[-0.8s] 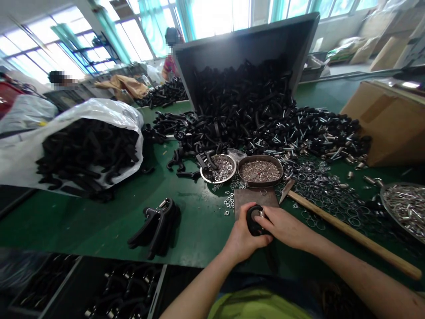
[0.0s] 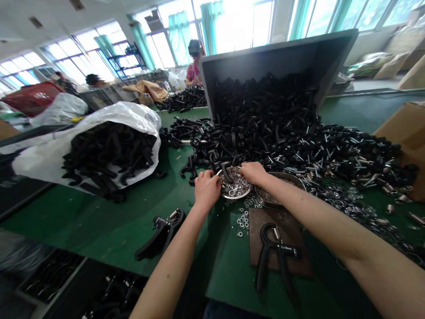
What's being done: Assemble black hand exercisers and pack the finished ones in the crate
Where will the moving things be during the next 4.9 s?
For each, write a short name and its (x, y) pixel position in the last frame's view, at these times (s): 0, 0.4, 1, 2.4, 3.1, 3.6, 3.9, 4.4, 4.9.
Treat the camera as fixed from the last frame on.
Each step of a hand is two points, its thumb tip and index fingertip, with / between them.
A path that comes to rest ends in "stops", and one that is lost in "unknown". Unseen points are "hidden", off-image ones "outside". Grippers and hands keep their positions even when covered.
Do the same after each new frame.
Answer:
wooden-handled hammer: (387, 279) (387, 279) (387, 279) (387, 279) (387, 279) (385, 276) (368, 269) (366, 300) (361, 296)
black hooked exerciser arm: (214, 170) hidden hidden (209, 190) stops
left hand: (219, 182)/(220, 181) (230, 175)/(229, 173) (227, 174)/(229, 173) (251, 183)/(251, 185) (271, 243)/(272, 246) (275, 252)/(274, 250) (271, 260)/(278, 247) (267, 262)/(267, 248) (268, 260)/(268, 243)
right hand: (243, 173)/(242, 175) (246, 177)/(244, 176) (268, 199)/(266, 195) (285, 214)/(283, 212) (278, 227)/(276, 226) (335, 242)/(344, 242) (330, 242)/(318, 227) (325, 276)/(308, 256) (324, 272)/(309, 250)

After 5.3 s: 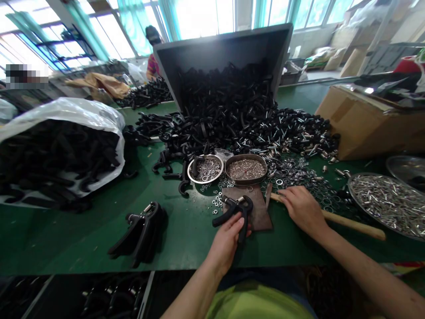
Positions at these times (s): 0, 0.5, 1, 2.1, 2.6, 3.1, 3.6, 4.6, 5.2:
wooden-handled hammer: (322, 214) (316, 208) stops
thin metal tool: hidden hidden hidden hidden hidden hidden (258, 183) (247, 167) (252, 168)
left hand: (244, 219)/(244, 212) (234, 184)/(236, 178) (239, 168)/(239, 167) (229, 199)/(227, 199) (229, 200)/(228, 201) (232, 203)/(232, 204) (237, 206)/(237, 207) (241, 209)/(241, 208) (244, 210)/(242, 207)
right hand: (281, 197)/(278, 192) (255, 169)/(256, 171) (255, 179)/(253, 178) (242, 195)/(241, 195) (241, 195)/(241, 195) (242, 174)/(240, 175) (246, 188)/(248, 186) (243, 168)/(243, 165) (292, 205)/(294, 200)

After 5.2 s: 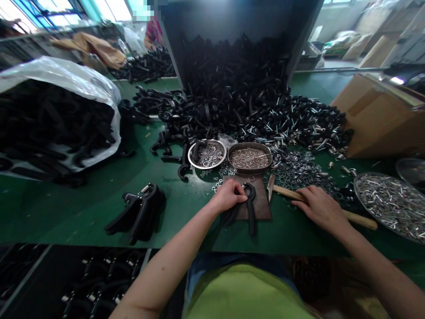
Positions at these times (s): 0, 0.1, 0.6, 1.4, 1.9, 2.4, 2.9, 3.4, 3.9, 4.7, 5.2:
black hand exerciser: (244, 204) (244, 204) (247, 206) (244, 208) (240, 207) (180, 213) (223, 225) (134, 207) (136, 213) stops
wooden-handled hammer: (319, 205) (321, 204) (304, 216) (303, 238) (312, 227) (305, 208) (289, 225) (305, 211) (317, 200) (327, 211) (327, 211)
black exerciser handle: (195, 152) (195, 152) (195, 152) (195, 152) (195, 152) (195, 152) (195, 152) (195, 152) (195, 152) (187, 190) (200, 191)
left hand: (245, 199)/(243, 196) (246, 199)/(243, 196) (241, 203)/(244, 202) (237, 210)/(235, 206) (233, 209)/(230, 206) (176, 215)/(176, 213) (214, 226)/(216, 224) (133, 204)/(133, 203) (177, 162)/(176, 159) (194, 186)/(193, 178) (206, 192)/(208, 190)
right hand: (294, 199)/(297, 194) (296, 199)/(299, 196) (282, 195)/(272, 180) (284, 218)/(272, 200) (287, 209)/(280, 192) (283, 199)/(278, 185) (271, 214)/(259, 197) unknown

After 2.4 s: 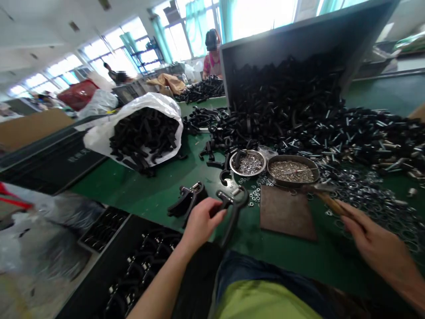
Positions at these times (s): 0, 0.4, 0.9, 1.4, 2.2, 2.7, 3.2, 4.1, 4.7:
black hand exerciser: (227, 209) (263, 233) (195, 196) (195, 202) stops
wooden-handled hammer: (372, 236) (348, 248) (372, 239) (391, 232) (415, 253) stops
black exerciser handle: (237, 159) (237, 159) (237, 159) (237, 159) (231, 192) (240, 196) (255, 199) (275, 231) (281, 245)
steel coil spring: hidden hidden hidden hidden hidden (328, 159) (334, 181) (318, 241) (307, 230)
left hand: (223, 211)/(223, 209) (254, 231)/(255, 230) (194, 194)/(193, 194) (226, 167)/(225, 164) (238, 190)/(237, 182) (246, 198)/(247, 196) (249, 197)/(256, 193) (305, 237)/(299, 228) (298, 238)/(300, 236)
right hand: (338, 220)/(330, 203) (322, 232)/(307, 211) unknown

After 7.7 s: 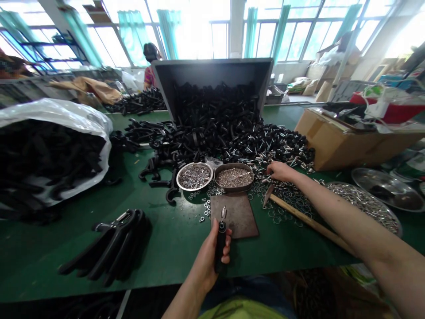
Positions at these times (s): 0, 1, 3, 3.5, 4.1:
black exerciser handle: (220, 245) (218, 232) (218, 224) (225, 222) (226, 224)
steel coil spring: (224, 214) (219, 215) (222, 204) (232, 213) (232, 212)
adjusting screw with black knob: (268, 170) (240, 197) (229, 221) (228, 229) (228, 229)
left hand: (217, 220)/(231, 233) (213, 213)/(217, 217) unknown
right hand: (271, 175)/(267, 174) (245, 193)/(241, 187) (229, 216)/(227, 216) (215, 189)/(217, 192) (190, 174)/(192, 175)

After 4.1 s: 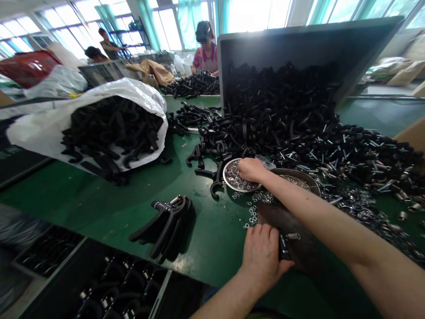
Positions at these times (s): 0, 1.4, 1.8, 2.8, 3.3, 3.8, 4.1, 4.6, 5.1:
black exerciser handle: (282, 248) (285, 248) (284, 248) (286, 260) (287, 255) (289, 249) (294, 260) (291, 254) (289, 254)
steel coil spring: (293, 237) (297, 237) (296, 238) (297, 229) (299, 224) (301, 232) (302, 237) (304, 244) (303, 245)
adjusting screw with black knob: (286, 256) (288, 256) (288, 257) (274, 235) (281, 235) (287, 248) (291, 255) (297, 266) (296, 266)
left hand: (292, 266)/(278, 237) (291, 266)/(288, 232) (294, 268)/(288, 232) (271, 226)/(287, 236) (278, 227)/(289, 236) (312, 279)/(294, 237) (309, 282)/(301, 243) (301, 277)/(288, 245) (301, 277)/(289, 246)
right hand: (240, 172)/(240, 173) (286, 190)/(284, 189) (277, 182)/(276, 183) (301, 243)/(301, 244) (300, 241)/(302, 236) (302, 242)/(294, 238) (308, 249)/(297, 243) (376, 255)/(376, 251) (369, 248)/(365, 232)

